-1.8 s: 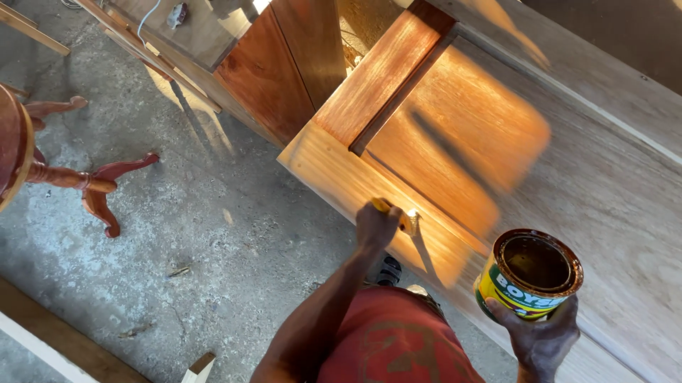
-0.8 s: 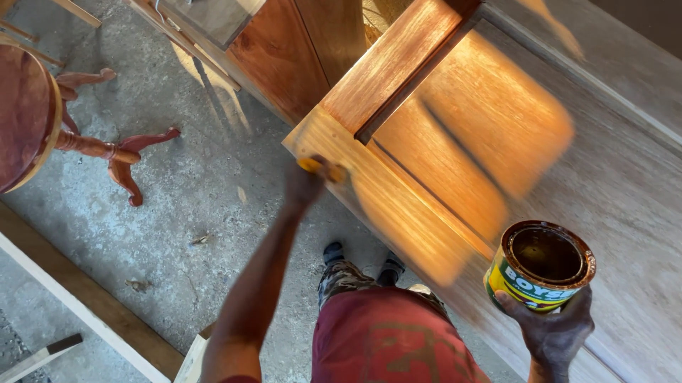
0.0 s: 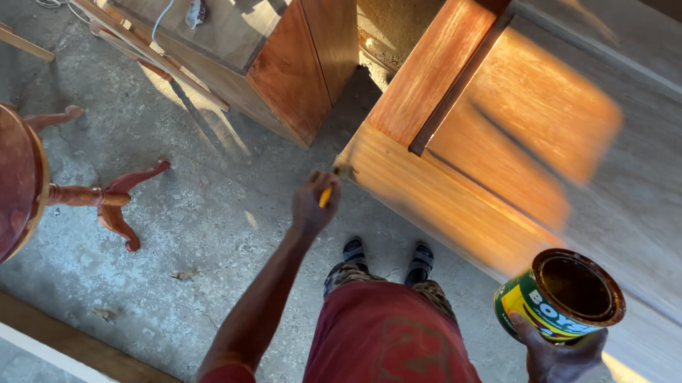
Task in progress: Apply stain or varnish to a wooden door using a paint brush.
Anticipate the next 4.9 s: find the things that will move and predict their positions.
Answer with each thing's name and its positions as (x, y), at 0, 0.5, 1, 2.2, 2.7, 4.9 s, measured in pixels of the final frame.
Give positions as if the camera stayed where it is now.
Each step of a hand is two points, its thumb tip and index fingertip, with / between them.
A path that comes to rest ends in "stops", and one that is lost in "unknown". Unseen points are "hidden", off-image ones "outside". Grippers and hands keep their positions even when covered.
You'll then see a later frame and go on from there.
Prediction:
paint brush with yellow handle: (332, 184) (374, 222) (355, 197) (340, 228) (356, 169) (371, 220)
open green and yellow varnish can: hidden hidden hidden (478, 257) (396, 296) hidden
left hand: (342, 186)/(341, 183) (378, 226)/(378, 217) (360, 198)/(359, 190) (345, 215)/(350, 214) (355, 175)/(352, 174) (374, 211)/(378, 215)

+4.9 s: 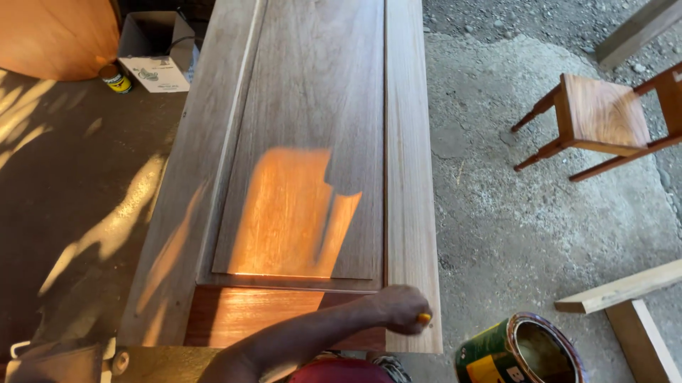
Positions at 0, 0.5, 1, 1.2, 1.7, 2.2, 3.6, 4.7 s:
paint brush with yellow handle: (423, 317) (404, 274) (397, 259) (389, 257) (347, 251) (312, 266) (277, 314) (290, 335)
open green and yellow varnish can: hidden hidden (516, 361) (511, 360) (488, 357) (494, 375) (510, 370) (506, 364)
left hand: (413, 317)/(413, 311) (402, 276)/(402, 274) (400, 266)/(402, 261) (389, 265)/(392, 261) (353, 249)/(352, 250) (323, 264)/(323, 265) (281, 307)/(286, 306) (274, 342)/(278, 343)

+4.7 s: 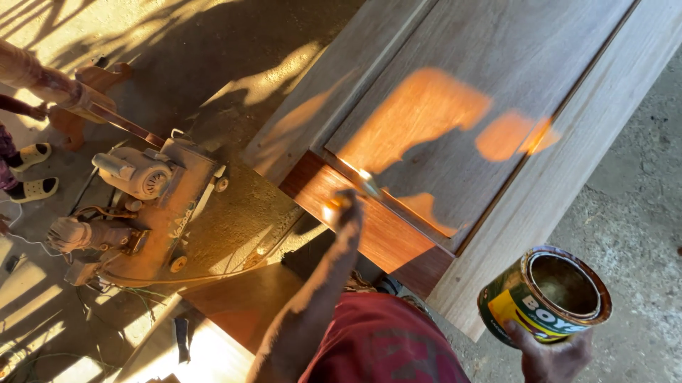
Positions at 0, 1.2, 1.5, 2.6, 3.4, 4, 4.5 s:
paint brush with yellow handle: (353, 195) (353, 173) (339, 160) (370, 153) (394, 153) (348, 137) (342, 143)
open green and yellow varnish can: (545, 299) (539, 278) (524, 253) (549, 270) (553, 284) (547, 275) (534, 267)
left hand: (338, 194)/(342, 195) (354, 163)/(352, 170) (344, 162)/(340, 154) (405, 175)/(404, 176) (402, 158)/(405, 159) (350, 134)/(351, 131) (350, 145)/(353, 143)
right hand: (509, 318)/(561, 295) (506, 304)/(547, 263) (496, 282)/(534, 246) (512, 292)/(567, 270) (513, 300)/(579, 280) (508, 291)/(569, 273) (495, 288)/(548, 268)

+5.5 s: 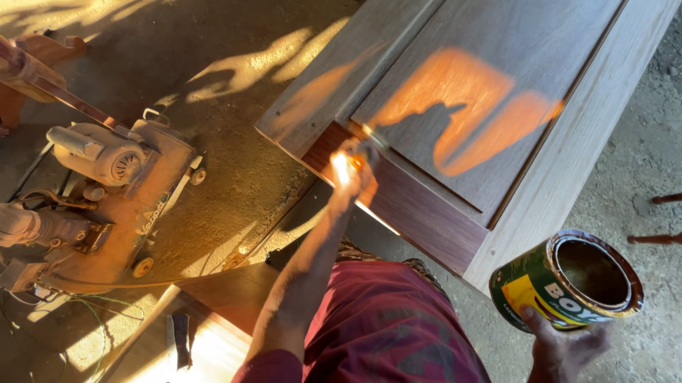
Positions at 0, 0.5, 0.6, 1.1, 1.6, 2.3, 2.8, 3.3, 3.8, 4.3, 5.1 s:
paint brush with yellow handle: (363, 152) (375, 173) (349, 152) (346, 152) (426, 210) (358, 151) (319, 111) (407, 135) (472, 151) (420, 142) (486, 191)
open green and yellow varnish can: (566, 283) (568, 286) (567, 285) (557, 280) (544, 277) (555, 284) (547, 286) (549, 283) (527, 292) (543, 285) (562, 310)
left hand: (375, 158)/(373, 156) (389, 172)/(386, 166) (364, 153)/(363, 146) (360, 156)/(357, 148) (430, 212)/(431, 213) (358, 145)/(363, 150) (328, 110)/(328, 106) (409, 143)/(394, 134) (483, 156)/(467, 157) (423, 153)/(406, 147) (492, 200)/(476, 195)
right hand: (525, 305)/(576, 286) (525, 305)/(576, 288) (526, 303)/(577, 288) (520, 302)/(568, 281) (511, 300)/(558, 277) (520, 307)/(566, 285) (514, 305)/(554, 284) (514, 291)/(554, 284) (488, 294)/(533, 291) (503, 288)/(550, 292) (522, 301)/(561, 317)

